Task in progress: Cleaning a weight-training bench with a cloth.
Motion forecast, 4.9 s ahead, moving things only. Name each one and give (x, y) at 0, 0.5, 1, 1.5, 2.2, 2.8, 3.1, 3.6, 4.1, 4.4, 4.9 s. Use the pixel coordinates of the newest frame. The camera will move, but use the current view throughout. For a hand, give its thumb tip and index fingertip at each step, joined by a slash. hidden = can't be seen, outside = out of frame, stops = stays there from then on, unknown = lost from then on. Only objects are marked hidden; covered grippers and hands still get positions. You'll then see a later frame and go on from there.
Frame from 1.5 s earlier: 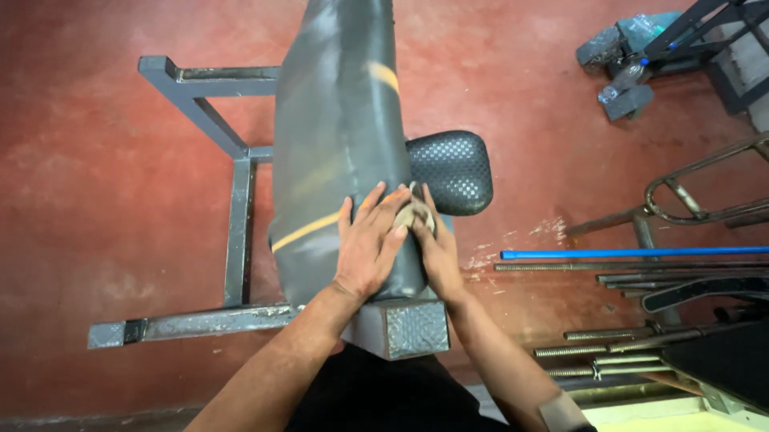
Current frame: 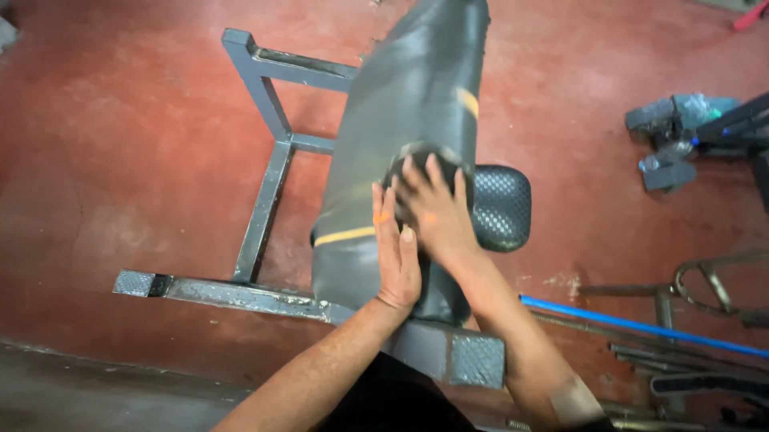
round beige and black cloth: (425, 178) (421, 202) (436, 179) (432, 177) (427, 195) (426, 215) (416, 173) (402, 214) (387, 217) (419, 269) (429, 279)
left hand: (407, 230)/(388, 191) (441, 224)/(436, 182) (466, 212)/(459, 167) (463, 210)/(452, 161) (457, 230)/(452, 185) (453, 241)/(451, 198) (436, 202)/(427, 162) (421, 249)/(413, 207) (392, 230)/(370, 200) (437, 291)/(433, 249) (437, 326)/(449, 290)
right hand: (404, 217)/(398, 180) (421, 235)/(423, 189) (472, 206)/(485, 178) (471, 207)/(474, 184) (478, 207)/(478, 187) (470, 211)/(471, 185) (448, 216)/(448, 189) (425, 226)/(426, 195) (436, 212)/(436, 189) (438, 216)/(436, 192) (474, 209)/(463, 194)

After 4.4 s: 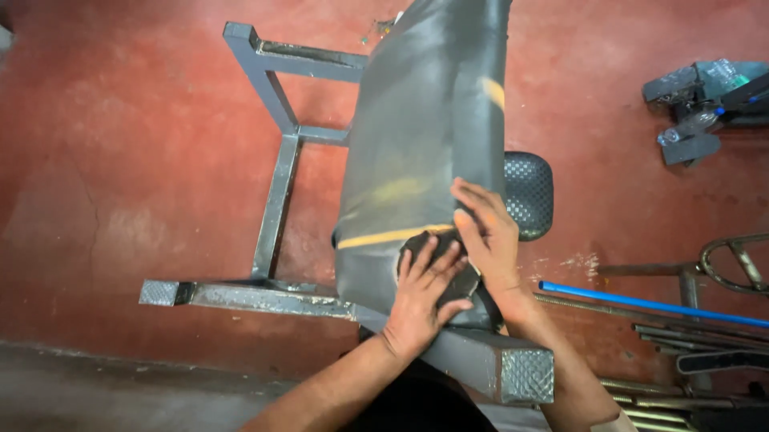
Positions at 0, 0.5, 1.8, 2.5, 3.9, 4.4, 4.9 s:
round beige and black cloth: (437, 266) (450, 278) (530, 198) (478, 167) (472, 176) (455, 134) (470, 167)
left hand: (457, 288)/(451, 246) (461, 327)/(472, 288) (508, 202)/(512, 194) (450, 173)/(454, 153) (456, 184)/(445, 152) (448, 179)/(439, 147) (458, 184)/(443, 153)
right hand: (457, 213)/(455, 188) (495, 204)/(481, 188) (559, 216)/(529, 195) (440, 198)/(452, 153) (456, 217)/(446, 181) (443, 182)/(435, 145) (456, 211)/(450, 181)

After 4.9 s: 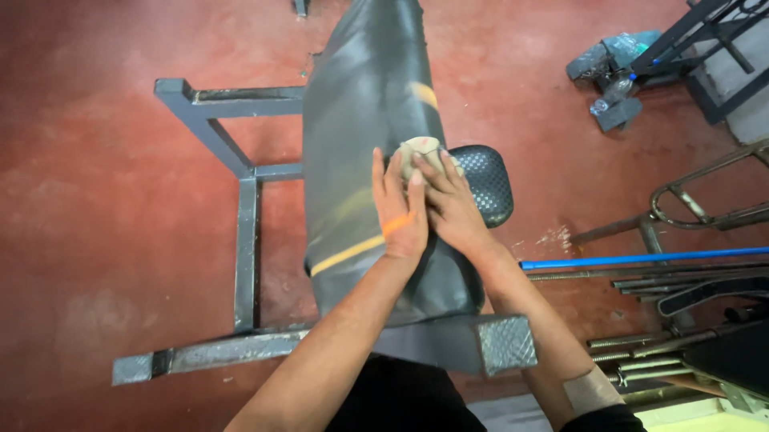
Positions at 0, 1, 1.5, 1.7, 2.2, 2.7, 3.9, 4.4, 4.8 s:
round beige and black cloth: (424, 163) (461, 198) (468, 213) (477, 246) (468, 258) (453, 217) (389, 132) (386, 183) (392, 152)
left hand: (415, 179)/(397, 155) (439, 204)/(417, 173) (462, 228)/(459, 204) (459, 223)/(461, 199) (470, 227)/(464, 203) (465, 223)/(456, 185) (432, 214)/(400, 169) (414, 175)/(392, 147) (425, 160)/(412, 123)
right hand: (421, 205)/(409, 180) (469, 201)/(461, 186) (476, 215)/(457, 207) (484, 252)/(475, 249) (462, 274)/(460, 238) (452, 245)/(449, 211) (384, 165)/(367, 141) (424, 151)/(419, 123) (426, 173)/(430, 140)

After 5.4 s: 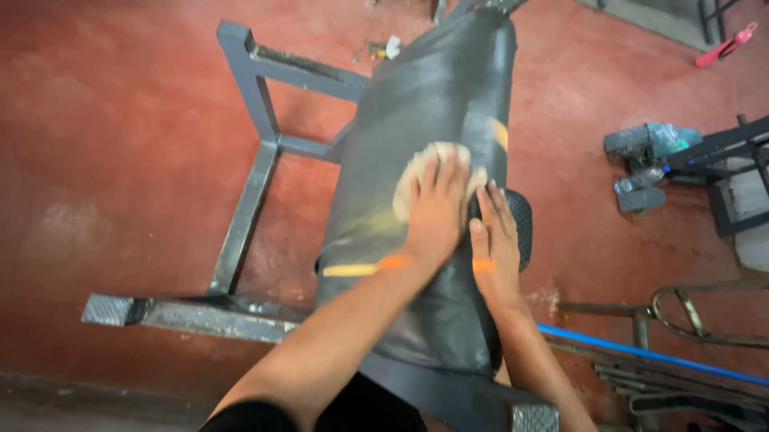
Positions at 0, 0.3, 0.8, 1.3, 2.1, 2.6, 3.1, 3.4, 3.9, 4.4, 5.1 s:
round beige and black cloth: (437, 182) (425, 182) (426, 223) (424, 253) (428, 276) (412, 309) (403, 329) (440, 328) (436, 301) (447, 213) (414, 183)
left hand: (466, 202)/(464, 165) (446, 201)/(451, 161) (450, 251)/(458, 212) (449, 286)/(457, 245) (446, 309)/(460, 275) (429, 345)/(444, 309) (414, 374)/(438, 339) (448, 378)/(475, 353) (446, 342)/(466, 308) (466, 229)/(473, 199) (434, 204)/(435, 169)
right hand: (478, 221)/(484, 189) (480, 220)/(483, 189) (487, 219)/(482, 191) (488, 217)/(483, 192) (483, 219)/(478, 202) (485, 249)/(466, 238) (496, 252)/(474, 241) (494, 251)/(472, 241) (497, 250)/(475, 239) (493, 248)/(472, 238) (498, 244)/(476, 239)

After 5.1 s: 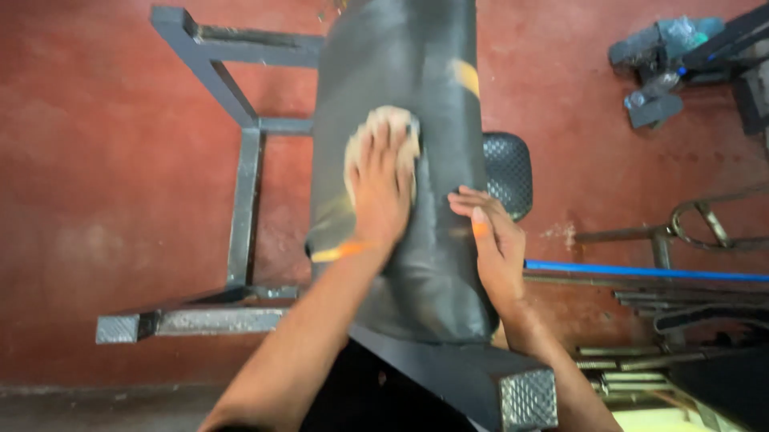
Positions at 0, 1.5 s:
round beige and black cloth: (382, 152) (505, 247)
left hand: (408, 172)/(402, 133) (503, 196)/(508, 180)
right hand: (478, 210)/(455, 207) (514, 259)/(516, 220)

